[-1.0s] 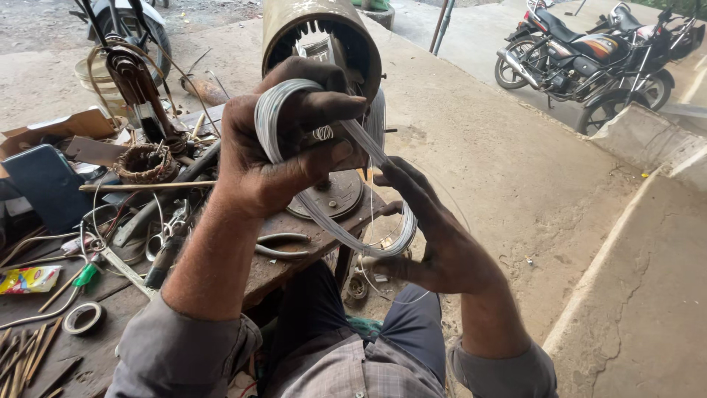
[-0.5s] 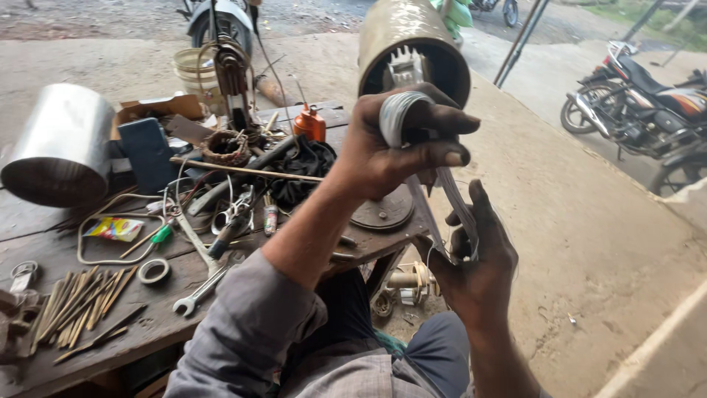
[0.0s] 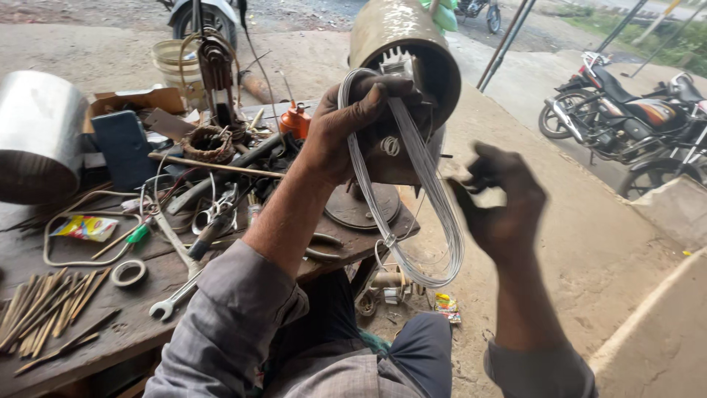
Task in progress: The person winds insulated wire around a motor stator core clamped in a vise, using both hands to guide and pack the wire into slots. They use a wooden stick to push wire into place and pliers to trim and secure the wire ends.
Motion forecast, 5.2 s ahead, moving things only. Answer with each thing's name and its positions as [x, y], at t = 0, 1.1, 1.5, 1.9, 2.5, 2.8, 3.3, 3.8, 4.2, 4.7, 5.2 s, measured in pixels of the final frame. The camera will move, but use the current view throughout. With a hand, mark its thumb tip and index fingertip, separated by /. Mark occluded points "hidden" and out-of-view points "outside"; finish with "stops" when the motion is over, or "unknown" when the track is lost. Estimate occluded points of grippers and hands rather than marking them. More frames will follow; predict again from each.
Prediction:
coil of silver-white wire: [402, 177] [431, 176] [426, 172] [418, 166] [403, 149] [399, 147] [403, 160] [415, 136] [403, 136] [405, 127] [403, 115]
left hand: [374, 95]/[403, 85] [388, 172]/[378, 118] [379, 165]/[383, 126] [379, 141]/[371, 113] [369, 134]/[369, 117] [369, 133]/[365, 114] [377, 144]/[360, 129] [371, 126]/[364, 114] [367, 118]/[358, 107] [374, 131]/[357, 116] [367, 124]/[358, 107]
right hand: [447, 185]/[472, 149] [456, 138]/[453, 130] [452, 138]/[448, 131] [444, 139]/[443, 132] [420, 133]/[433, 126] [417, 139]/[430, 127] [422, 148]/[427, 130] [417, 125]/[437, 116] [404, 133]/[432, 125] [415, 128]/[435, 131] [406, 115]/[434, 119]

